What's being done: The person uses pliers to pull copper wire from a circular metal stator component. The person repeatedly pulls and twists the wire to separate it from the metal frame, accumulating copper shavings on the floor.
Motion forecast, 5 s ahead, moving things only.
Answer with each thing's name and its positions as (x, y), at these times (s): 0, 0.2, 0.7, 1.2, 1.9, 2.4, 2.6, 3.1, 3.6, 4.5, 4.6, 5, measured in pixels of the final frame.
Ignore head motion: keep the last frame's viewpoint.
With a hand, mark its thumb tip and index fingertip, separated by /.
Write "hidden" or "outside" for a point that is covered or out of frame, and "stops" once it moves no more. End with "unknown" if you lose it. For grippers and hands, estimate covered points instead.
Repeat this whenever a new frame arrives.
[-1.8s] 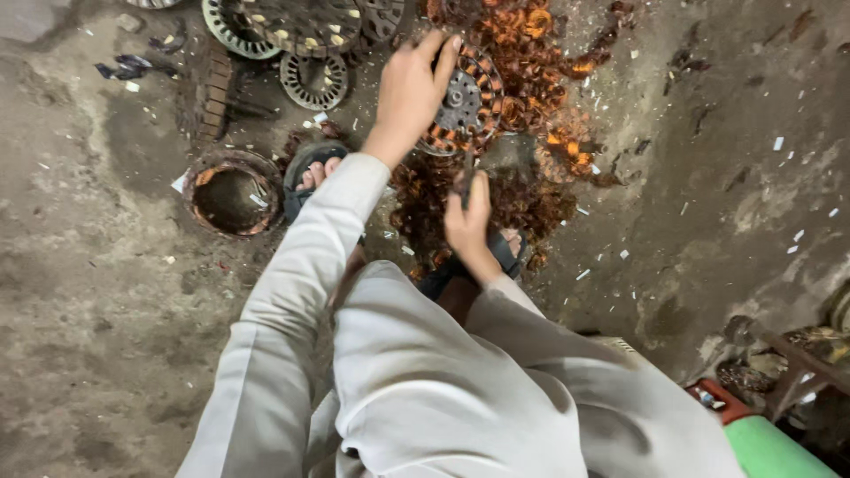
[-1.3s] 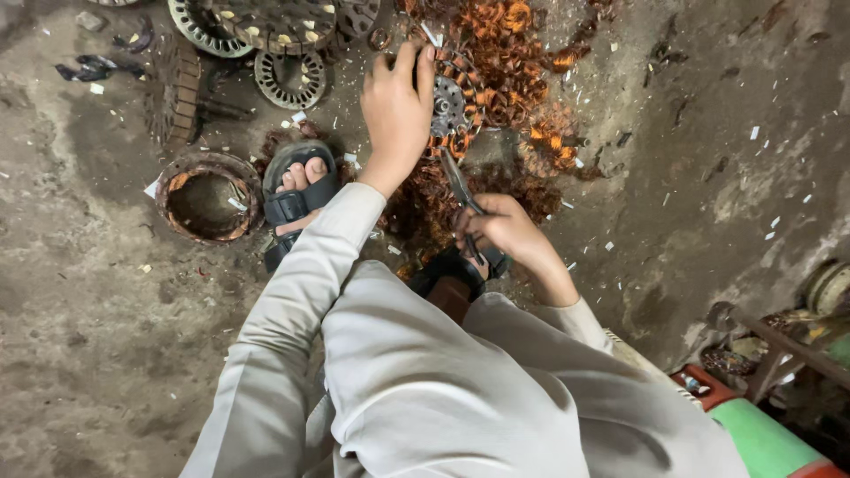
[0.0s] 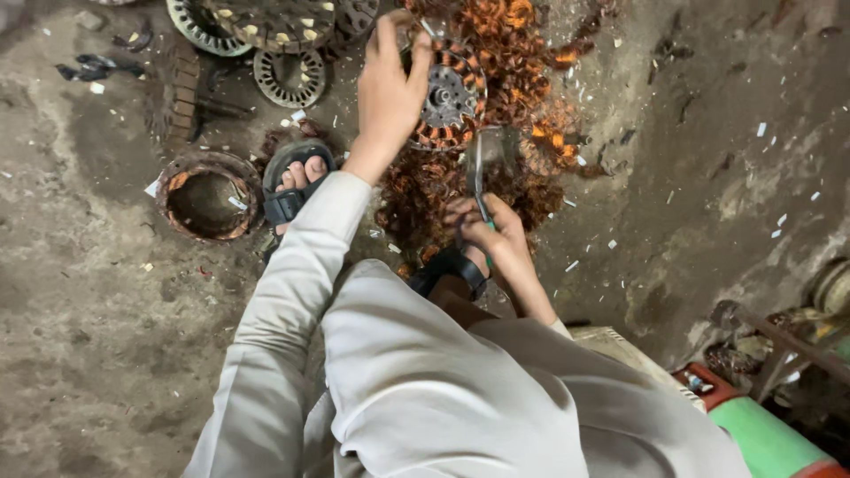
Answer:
pliers with green handles: (479, 197) (480, 195) (483, 190) (478, 181) (489, 176) (497, 176) (494, 173) (489, 181) (487, 180) (477, 197) (481, 174) (456, 181)
round stator with copper windings: (440, 97) (444, 95) (444, 97) (445, 96) (432, 83) (440, 89) (440, 92) (455, 103) (442, 94) (445, 114) (444, 86) (435, 103)
left hand: (430, 41)/(402, 22) (446, 44)/(423, 29) (453, 48)/(426, 29) (452, 47)/(430, 30) (406, 46)/(384, 36) (444, 38)/(432, 18) (468, 47)/(462, 30) (571, 57)/(550, 23) (486, 70)/(476, 49) (486, 66)/(475, 42) (486, 68)/(474, 46) (481, 72)/(467, 49)
right hand: (471, 231)/(463, 215) (478, 225)/(467, 213) (491, 215)/(481, 210) (475, 202)/(472, 200) (488, 206)/(482, 185) (505, 205)/(493, 197) (508, 202)/(495, 198) (498, 207)/(486, 204) (499, 208)/(489, 207) (471, 212)/(469, 203) (481, 214)/(475, 206) (458, 183)/(463, 171)

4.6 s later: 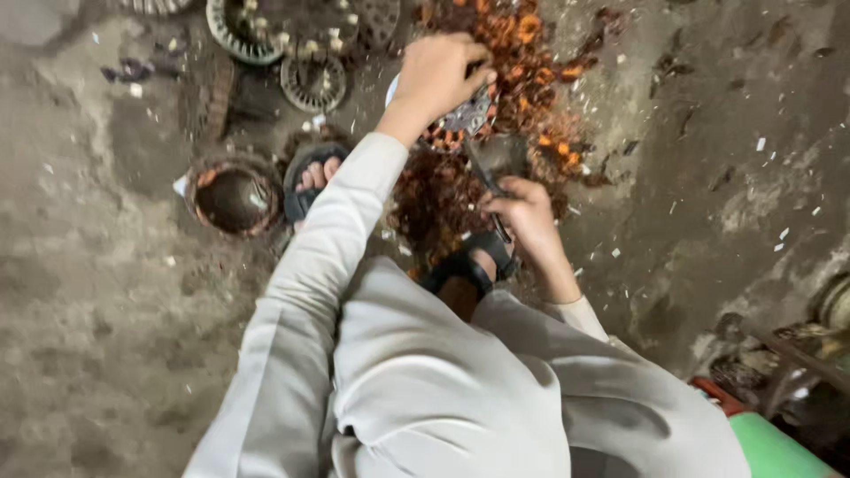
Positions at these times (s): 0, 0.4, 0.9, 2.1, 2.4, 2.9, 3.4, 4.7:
pliers with green handles: (487, 182) (465, 191) (516, 194) (454, 186) (449, 178) (453, 178) (474, 198) (476, 181)
round stator with copper windings: (453, 102) (445, 118) (459, 107) (451, 102) (449, 100) (449, 100) (457, 102) (457, 110)
left hand: (491, 86)/(480, 68) (486, 90)/(473, 71) (479, 65)/(466, 58) (471, 57)/(457, 50) (469, 53)/(456, 45) (469, 46)/(455, 34) (479, 52)/(457, 36) (486, 64)/(461, 47)
right hand: (488, 219)/(483, 212) (466, 192)/(471, 181) (502, 230)/(492, 212) (451, 212)/(450, 205) (444, 206)/(442, 198) (444, 196)/(446, 189) (483, 237)/(469, 218) (481, 214)/(479, 208)

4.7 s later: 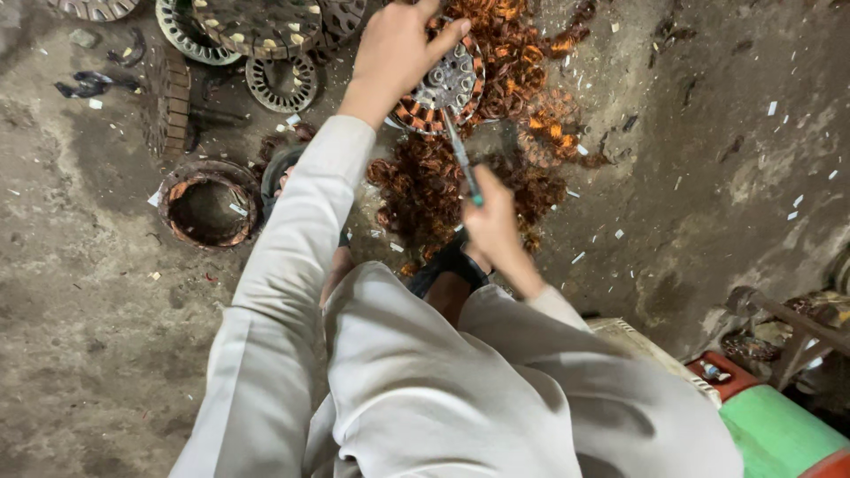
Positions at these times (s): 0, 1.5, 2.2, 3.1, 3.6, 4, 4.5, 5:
pliers with green handles: (464, 162) (445, 138) (497, 127) (455, 149) (483, 175) (498, 157) (493, 158) (478, 157)
right hand: (471, 197)/(468, 191) (459, 187)/(446, 174) (535, 162)/(529, 148) (466, 198)/(465, 184) (478, 217)/(464, 193) (511, 196)/(496, 191) (511, 183)/(501, 172) (482, 177)/(479, 167)

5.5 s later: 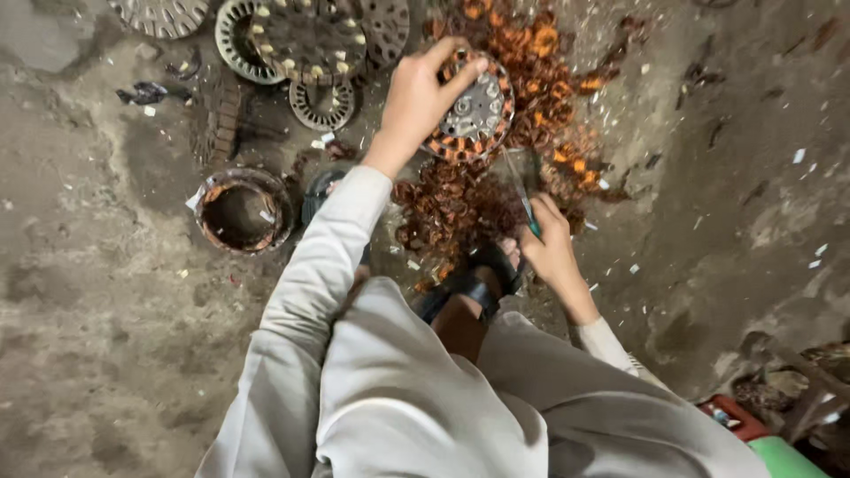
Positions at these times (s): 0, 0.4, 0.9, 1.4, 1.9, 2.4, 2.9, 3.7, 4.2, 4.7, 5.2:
pliers with green handles: (525, 200) (509, 176) (506, 247) (506, 191) (498, 163) (531, 194) (538, 183) (533, 170) (538, 165) (519, 172) (494, 176)
round stator with copper windings: (465, 106) (467, 101) (473, 106) (478, 101) (479, 100) (481, 116) (473, 101) stops
left hand: (482, 63)/(465, 43) (483, 55)/(464, 42) (488, 59)/(466, 45) (487, 58)/(468, 37) (492, 67)/(470, 38) (497, 67)/(483, 56) (481, 52)/(473, 41) (495, 71)/(479, 37) (493, 67)/(476, 34) (494, 68)/(484, 33) (495, 77)/(488, 47)
right hand: (523, 226)/(523, 206) (526, 216)/(529, 194) (498, 256)/(506, 240) (517, 233)/(507, 221) (515, 204)/(508, 195) (537, 229)/(530, 216) (550, 213)/(542, 207) (552, 203)/(541, 189) (555, 197)/(546, 184) (533, 196)/(523, 192) (487, 190)/(496, 170)

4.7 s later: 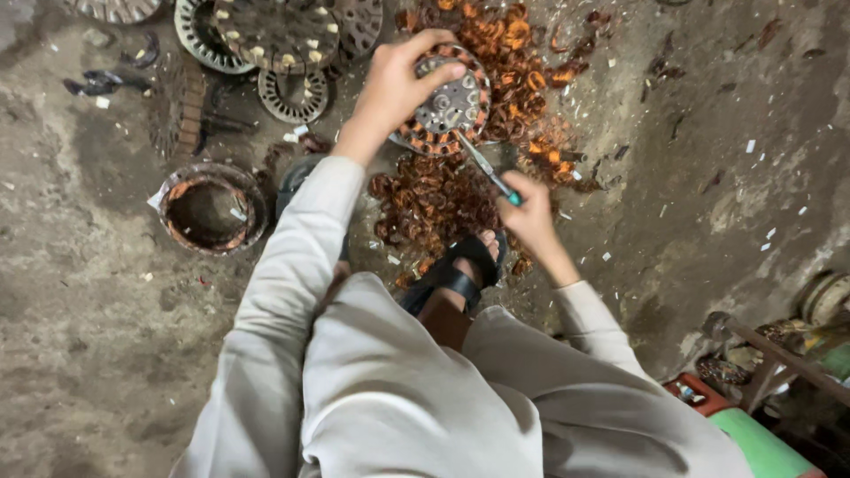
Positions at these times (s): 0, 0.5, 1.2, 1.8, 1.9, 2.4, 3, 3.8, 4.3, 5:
pliers with green handles: (490, 173) (465, 177) (482, 197) (446, 186) (456, 182) (474, 202) (491, 195) (463, 176) (496, 182) (454, 180)
left hand: (464, 71)/(452, 36) (464, 80)/(456, 50) (463, 84)/(439, 44) (466, 81)/(450, 48) (462, 84)/(439, 48) (459, 74)/(413, 27) (458, 70)/(420, 46) (456, 68)/(420, 37) (452, 60)/(410, 40) (454, 71)/(438, 39)
right hand: (503, 196)/(494, 192) (459, 190)/(467, 171) (487, 238)/(477, 227) (442, 191)/(447, 188) (449, 187)/(454, 184) (473, 238)/(462, 227) (472, 224)/(459, 209) (454, 215)/(451, 209) (460, 197)/(466, 179) (445, 207)/(445, 206)

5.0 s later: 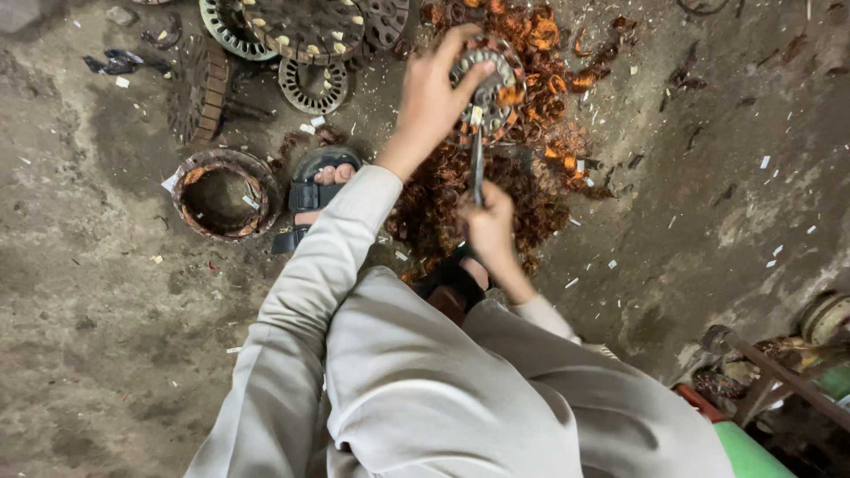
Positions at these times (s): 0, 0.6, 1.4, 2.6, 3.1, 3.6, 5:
pliers with green handles: (478, 177) (476, 174) (548, 221) (514, 161) (496, 159) (505, 172) (523, 166)
round stator with copper windings: (478, 88) (483, 99) (557, 93) (495, 83) (492, 79) (490, 75) (489, 67)
left hand: (491, 66)/(478, 32) (493, 65)/(474, 29) (542, 77)/(496, 57) (514, 46)/(493, 17) unknown
right hand: (467, 203)/(467, 202) (465, 194)/(468, 187) (536, 226)/(537, 216) (514, 190)/(512, 191) (488, 182)/(488, 173) (490, 174)/(507, 153) (483, 197)/(489, 174)

